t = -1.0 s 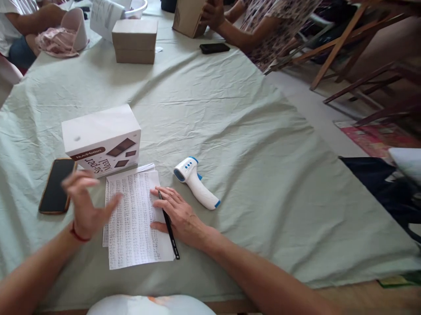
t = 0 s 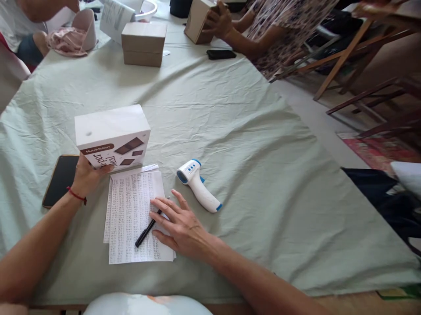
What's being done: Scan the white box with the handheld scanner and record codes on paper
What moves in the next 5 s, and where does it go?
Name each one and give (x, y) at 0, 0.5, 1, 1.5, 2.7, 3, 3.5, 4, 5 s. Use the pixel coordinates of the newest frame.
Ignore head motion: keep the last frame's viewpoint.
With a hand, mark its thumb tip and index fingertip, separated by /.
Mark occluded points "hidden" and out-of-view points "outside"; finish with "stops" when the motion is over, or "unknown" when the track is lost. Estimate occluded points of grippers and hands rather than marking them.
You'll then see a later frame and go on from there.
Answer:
white Su-per Meal box: (112, 138) (116, 152) (116, 152) (117, 152) (118, 152) (118, 152) (118, 151) (116, 150) (104, 139)
white and blue handheld scanner: (198, 185) (198, 185) (192, 179) (141, 189) (143, 192) (144, 191) (142, 193) (176, 198) (185, 182)
left hand: (116, 167)/(101, 151) (119, 174)/(101, 163) (116, 172)/(104, 161) (115, 171)/(104, 162) (117, 171)/(105, 161) (116, 171)/(105, 161) (117, 171)/(105, 160) (117, 170)/(105, 159) (112, 167)/(96, 155)
right hand: (152, 230)/(150, 217) (151, 225)/(148, 214) (184, 185)/(187, 178) (131, 192)/(138, 199) (130, 195)/(134, 195) (130, 194)/(131, 191) (131, 198)/(132, 196) (166, 200)/(166, 198) (180, 187)/(183, 176)

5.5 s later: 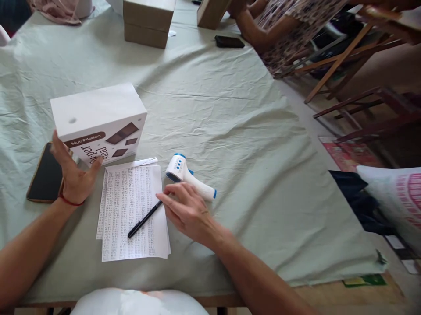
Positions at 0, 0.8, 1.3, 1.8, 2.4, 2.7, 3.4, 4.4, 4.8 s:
black pen: (147, 216) (193, 184) (191, 166) (194, 167) (201, 168) (201, 167) (192, 172) (188, 174) (187, 175)
right hand: (170, 199)/(155, 194) (164, 181)/(165, 180) (163, 163)/(164, 163) (164, 165)/(165, 169) (165, 163)/(167, 163) (165, 162)/(168, 163) (166, 165)/(169, 173) (161, 168)/(165, 174) (161, 168)/(164, 174)

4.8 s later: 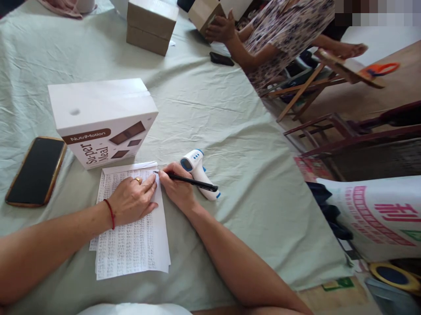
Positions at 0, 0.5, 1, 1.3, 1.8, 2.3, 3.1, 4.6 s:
black pen: (186, 180) (186, 180) (187, 180) (188, 180) (187, 180) (192, 180) (182, 191) (134, 201)
right hand: (162, 172)/(165, 179) (162, 172)/(165, 180) (162, 172)/(165, 179) (164, 172)/(166, 179) (165, 172)/(168, 179) (167, 172)/(170, 179) (167, 172)/(163, 172) (138, 220)/(140, 215)

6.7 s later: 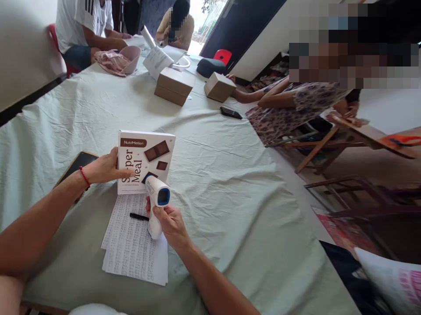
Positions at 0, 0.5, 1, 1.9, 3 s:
white Su-per Meal box: hidden (144, 162) (141, 161) (140, 158) (139, 148)
white and blue handheld scanner: (157, 205) (156, 208) (182, 217) (186, 199) (190, 197)
black pen: (146, 219) (146, 219) (146, 219) (146, 219) (203, 236)
right hand: (151, 205)/(148, 209) (150, 209)/(150, 212) (172, 213)/(165, 211) (182, 206)/(186, 201) (181, 205)/(177, 203)

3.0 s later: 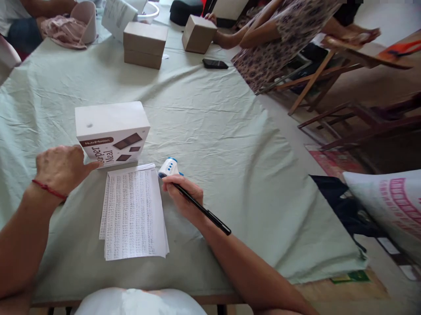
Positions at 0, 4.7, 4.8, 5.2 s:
black pen: (197, 205) (169, 199) stops
right hand: (168, 183)/(163, 182) (159, 224)/(155, 187) stops

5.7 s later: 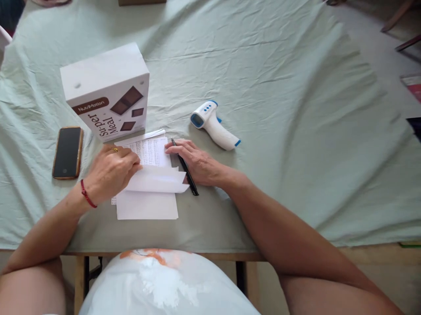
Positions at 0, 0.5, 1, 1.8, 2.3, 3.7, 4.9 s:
black pen: (185, 167) (184, 166) (195, 125) (192, 137) stops
paper sheets with handwritten codes: (147, 175) (145, 181) stops
left hand: (139, 164)/(134, 168) (156, 186)/(155, 167) (171, 182)/(162, 156) (169, 177)/(165, 150) stops
right hand: (173, 177)/(164, 155) (169, 183)/(162, 152) (171, 126)/(162, 129) (168, 137)/(167, 139) stops

